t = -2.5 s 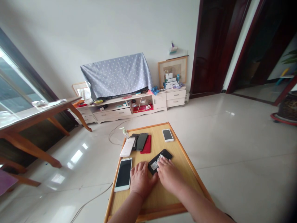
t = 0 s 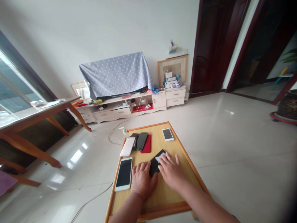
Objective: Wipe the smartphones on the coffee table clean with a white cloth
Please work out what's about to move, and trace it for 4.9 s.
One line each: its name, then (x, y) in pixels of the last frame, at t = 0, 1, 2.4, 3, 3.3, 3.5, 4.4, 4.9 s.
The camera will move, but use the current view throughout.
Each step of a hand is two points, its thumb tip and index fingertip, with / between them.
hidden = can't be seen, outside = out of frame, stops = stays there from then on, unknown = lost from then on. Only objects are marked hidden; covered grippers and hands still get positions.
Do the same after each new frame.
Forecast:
small white cloth: (160, 158) (161, 154) (165, 156) (161, 161) (161, 159) (163, 159) (168, 161) (158, 160)
right hand: (160, 166)/(158, 158) (159, 159)/(159, 153) (164, 169)/(163, 159) (166, 166)/(165, 165) (167, 161)/(166, 162) (166, 162)/(166, 162) (169, 155)/(170, 161) (163, 156)/(161, 153)

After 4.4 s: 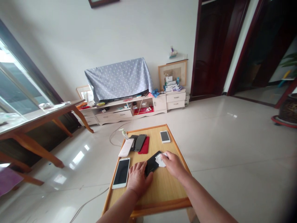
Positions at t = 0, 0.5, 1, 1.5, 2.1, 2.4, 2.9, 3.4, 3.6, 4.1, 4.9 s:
black smartphone with white sticker: (154, 163) (150, 163) (146, 163) (145, 163) (146, 162) (147, 161) stops
small white cloth: (161, 160) (153, 160) (148, 160) (150, 158) (147, 159) (146, 160) (143, 162) (153, 154) (153, 154) (149, 155) (142, 163)
left hand: (150, 173)/(148, 163) (148, 173)/(146, 162) (144, 172)/(143, 162) (143, 172)/(142, 162) (143, 172)/(143, 161) (142, 171)/(141, 159) (142, 171)/(139, 158) (143, 170)/(139, 160) stops
right hand: (162, 155)/(163, 160) (157, 156)/(156, 153) (148, 159)/(149, 155) (152, 156)/(152, 154) (152, 157)/(151, 159) (150, 162)/(147, 159) (144, 165)/(144, 160) (153, 156)/(153, 152) (154, 156)/(154, 152) (150, 159)/(149, 155) (144, 166)/(144, 160)

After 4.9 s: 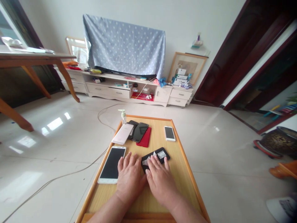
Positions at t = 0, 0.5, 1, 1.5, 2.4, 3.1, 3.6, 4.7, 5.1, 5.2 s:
black smartphone with white sticker: (155, 160) (156, 159) (156, 160) (154, 160) (155, 162) (161, 183) (167, 172) (161, 172) (163, 170) (164, 170)
small white cloth: (147, 162) (153, 164) (157, 162) (160, 154) (162, 157) (172, 179) (182, 171) (171, 167) (163, 169) (158, 173)
left hand: (146, 170)/(142, 158) (148, 170)/(143, 158) (148, 170)/(143, 158) (148, 170)/(143, 158) (144, 168)/(144, 161) (157, 177)/(154, 165) (162, 186)/(160, 166) (156, 186)/(151, 169) stops
right hand: (151, 167)/(149, 157) (157, 169)/(155, 159) (159, 169)/(157, 160) (160, 162)/(158, 154) (165, 162)/(162, 157) (176, 182)/(173, 182) (186, 172)/(182, 170) (176, 163)/(173, 160) (166, 173)/(162, 173) (163, 176)/(159, 177)

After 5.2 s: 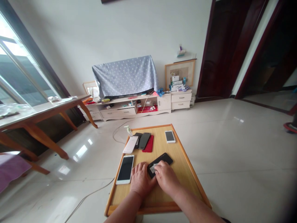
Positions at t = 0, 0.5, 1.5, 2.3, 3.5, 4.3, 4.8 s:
small white cloth: (155, 167) (166, 157) (165, 159) (151, 161) (166, 161) (157, 166) (159, 171)
right hand: (159, 168)/(156, 170) (167, 158)/(166, 155) (166, 159)/(165, 161) (154, 162)/(152, 163) (167, 160)/(168, 161) (161, 165)/(162, 166) (162, 171)/(163, 170)

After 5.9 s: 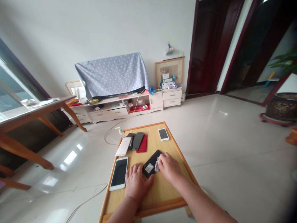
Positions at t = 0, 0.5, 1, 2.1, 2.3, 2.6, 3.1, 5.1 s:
black smartphone with white sticker: (153, 164) (155, 165) (155, 165) (160, 166) (161, 165) (163, 164) (160, 165) hidden
small white cloth: (157, 165) (155, 163) (157, 158) (167, 163) (168, 164) (172, 165) (170, 161) (174, 145)
left hand: (150, 175)/(144, 166) (152, 176)/(147, 165) (152, 176)/(147, 165) (156, 177)/(152, 165) (157, 177)/(154, 166) stops
right hand: (161, 161)/(162, 162) (158, 163)/(156, 164) (158, 161)/(154, 154) (170, 162)/(165, 155) (172, 159)/(168, 158) (173, 157)/(171, 159) (168, 153)/(166, 154) (178, 155)/(171, 144)

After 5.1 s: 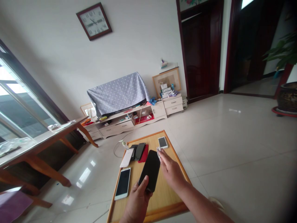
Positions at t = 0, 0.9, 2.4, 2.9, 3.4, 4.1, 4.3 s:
black smartphone with white sticker: hidden (156, 154) (163, 140) stops
small white cloth: (159, 152) (164, 172) (171, 161) (171, 162) (168, 162) (164, 165) (164, 166)
red smartphone: (144, 154) (144, 154) (144, 154) (144, 154) (144, 154) (146, 155) (146, 164)
right hand: (162, 160)/(158, 151) (160, 159)/(164, 165) (168, 149)/(168, 155) (169, 150)/(168, 155) (165, 152)/(165, 157) (161, 155)/(162, 159) (161, 155)/(161, 160)

